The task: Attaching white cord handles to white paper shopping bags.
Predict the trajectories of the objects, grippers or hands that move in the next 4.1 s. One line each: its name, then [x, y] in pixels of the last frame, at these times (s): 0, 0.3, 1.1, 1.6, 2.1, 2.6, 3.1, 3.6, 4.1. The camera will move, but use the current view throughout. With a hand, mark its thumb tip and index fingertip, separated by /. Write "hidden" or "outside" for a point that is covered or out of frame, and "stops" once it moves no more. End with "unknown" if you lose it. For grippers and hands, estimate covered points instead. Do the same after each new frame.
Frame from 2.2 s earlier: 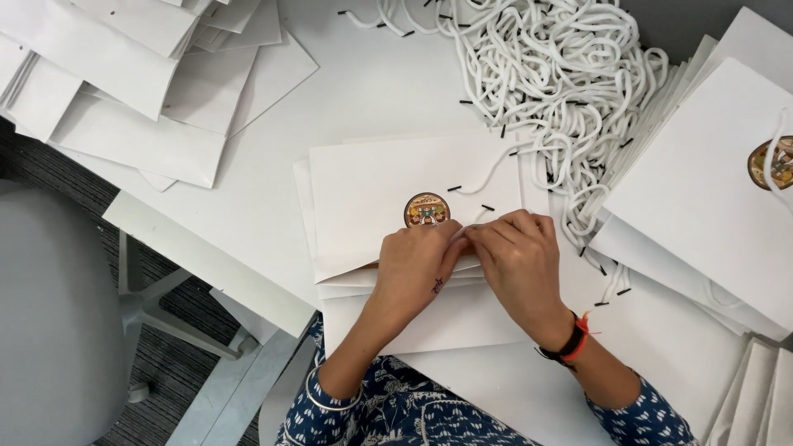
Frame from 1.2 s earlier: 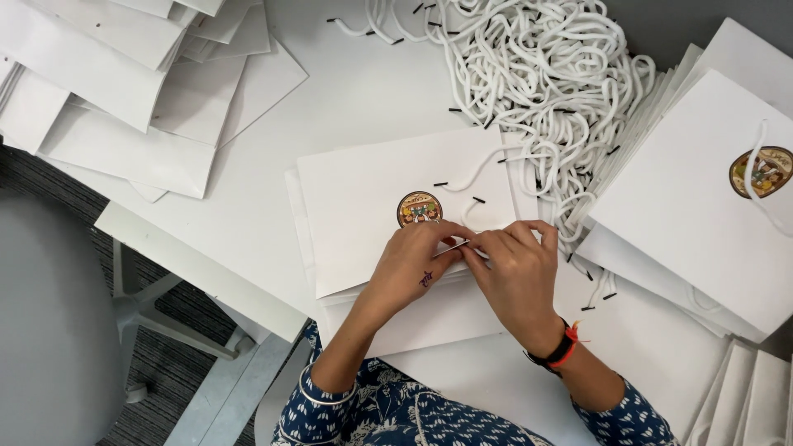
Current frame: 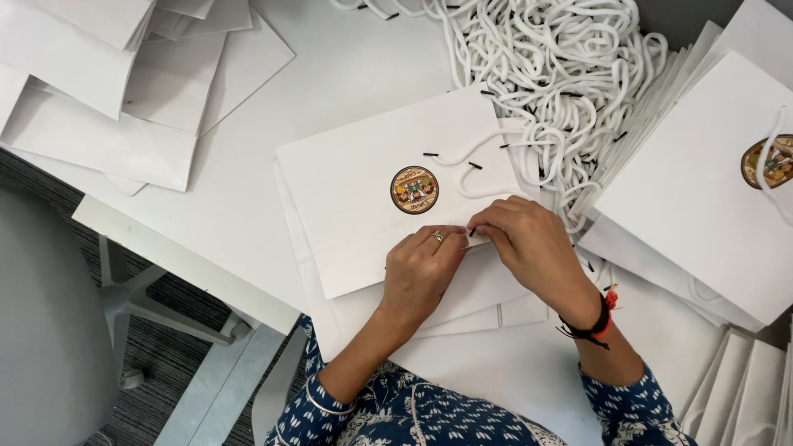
white paper bag with round logo: [406, 211] [406, 212] [403, 214] [406, 214] [403, 212] [403, 213] [430, 214] [440, 214] [437, 212]
white cord handle with black tips: [473, 193] [473, 194] [473, 193] [476, 195] [479, 190] [480, 191] [460, 210] [495, 191] [504, 182]
left hand: [466, 246]/[460, 241] [467, 242]/[461, 238] [462, 232]/[463, 218] [456, 234]/[467, 216] [455, 232]/[466, 216] [409, 266]/[417, 259] [424, 274]/[428, 267] [420, 276]/[419, 264] [408, 275]/[406, 260]
right hand: [482, 226]/[474, 225] [478, 229]/[474, 230] [479, 241]/[485, 234] [469, 233]/[480, 229] [470, 246]/[480, 258] [510, 216]/[495, 192] [471, 233]/[465, 184] [510, 203]/[504, 191] [439, 208]/[429, 195]

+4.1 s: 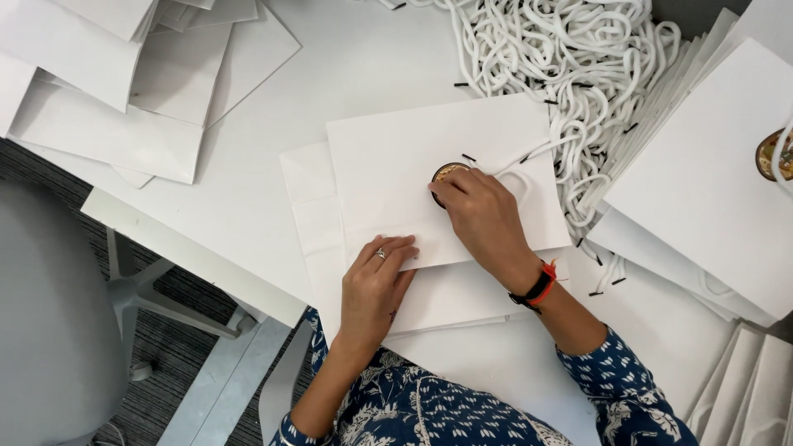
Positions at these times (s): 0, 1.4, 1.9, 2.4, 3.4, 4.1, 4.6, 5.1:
white cord handle with black tips: [512, 175] [467, 178] [469, 177] [468, 176] [457, 163] [461, 166] [458, 170] [458, 163]
left hand: [413, 268]/[412, 252] [412, 243]/[412, 239] [404, 242]/[395, 214] [401, 237]/[395, 207] [396, 207]/[400, 202] [444, 220]/[446, 217] [497, 241]/[495, 219] [492, 211]/[493, 199]
right hand: [446, 200]/[436, 188] [421, 249]/[423, 235] [414, 253]/[414, 238] [422, 250]/[415, 239] [494, 250]/[491, 215] [489, 202]/[499, 200] [498, 198]/[504, 194] [559, 141]/[555, 116]

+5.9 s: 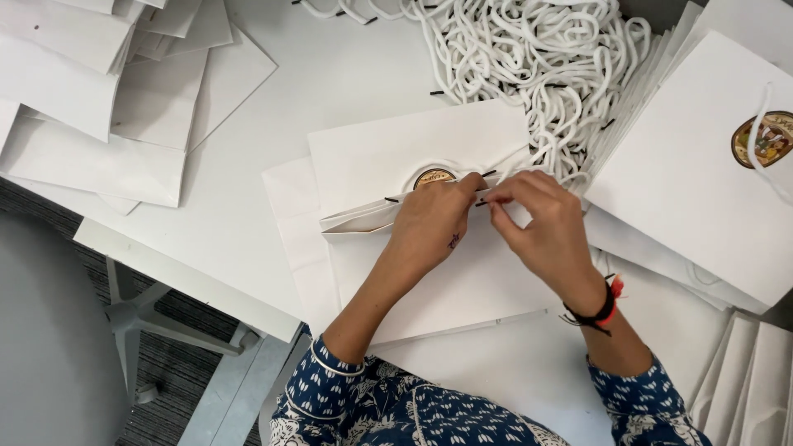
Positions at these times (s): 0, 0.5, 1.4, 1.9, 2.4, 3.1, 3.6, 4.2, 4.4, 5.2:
white cord handle with black tips: [515, 167] [506, 172] hidden hidden [544, 211] [478, 264] [482, 253] [479, 219] [479, 219] [480, 210]
left hand: [462, 207]/[474, 192] [465, 200]/[475, 189] [475, 209]/[484, 194] [474, 229]/[481, 197] [387, 218]/[383, 216] [390, 210]/[391, 207] [384, 215]/[390, 205] [386, 214]/[390, 210] [378, 227]/[395, 213] [393, 231]/[411, 210]
right hand: [493, 205]/[489, 198] [491, 204]/[494, 201] [488, 202]/[492, 188] [491, 212]/[496, 205] [510, 209]/[510, 197] [490, 271]/[466, 264] [398, 256]/[397, 238] [411, 228]/[411, 226] [412, 225]/[413, 227] [404, 222]/[415, 210]

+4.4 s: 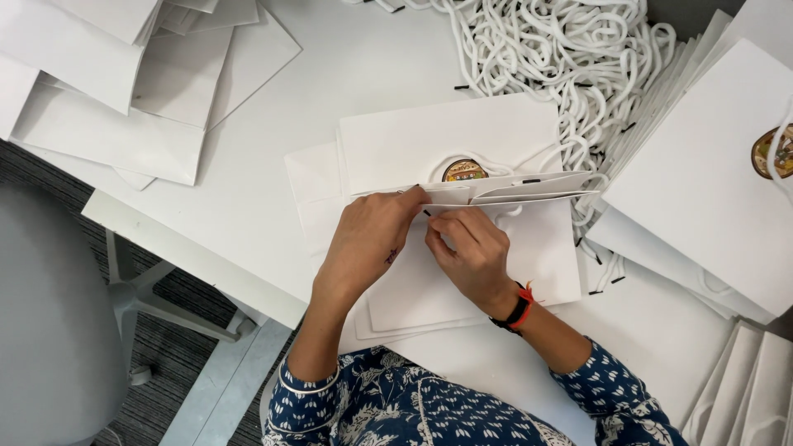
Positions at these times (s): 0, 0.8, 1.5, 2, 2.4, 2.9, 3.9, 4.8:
white paper bag with round logo: [458, 208] [461, 202] [462, 187] [470, 181] [459, 159] outside outside [760, 178]
white cord handle with black tips: [460, 154] [461, 150] [466, 173] [484, 176] [506, 165] outside outside [792, 177]
white cord handle with black tips: [506, 221] [507, 211] [465, 268] [469, 262] [470, 274] [745, 286] [762, 289] [751, 289]
white paper bag with round logo: hidden hidden hidden hidden hidden hidden [435, 206] [437, 232]
left hand: [403, 221]/[421, 208] [420, 226]/[439, 206] [383, 213]/[346, 184] [390, 205]/[365, 200] [356, 226]/[338, 205] [582, 141]/[552, 105] [682, 176]/[691, 100] [462, 210]/[467, 178]
right hand: [436, 222]/[438, 223] [427, 218]/[441, 207] [446, 270]/[454, 270] [450, 261]/[468, 266] [466, 287]/[481, 292] [457, 289]/[482, 300] [457, 286]/[480, 298] [537, 235]/[526, 220]

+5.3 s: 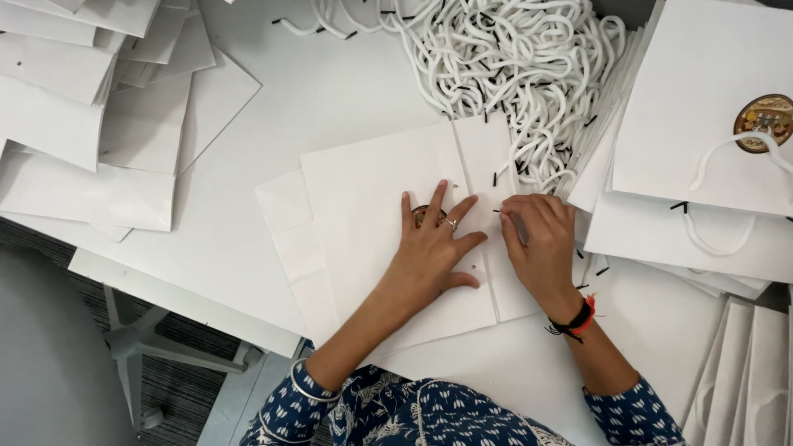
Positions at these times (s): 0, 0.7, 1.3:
white paper bag with round logo: [399, 233] [381, 239] [386, 215]
white cord handle with black tips: [523, 208] [503, 198] [483, 180]
left hand: [472, 289]/[482, 237] [452, 268]/[431, 231] [441, 249]/[433, 221]
right hand: [504, 214]/[506, 212] [483, 222]/[480, 214] [453, 228]/[449, 219]

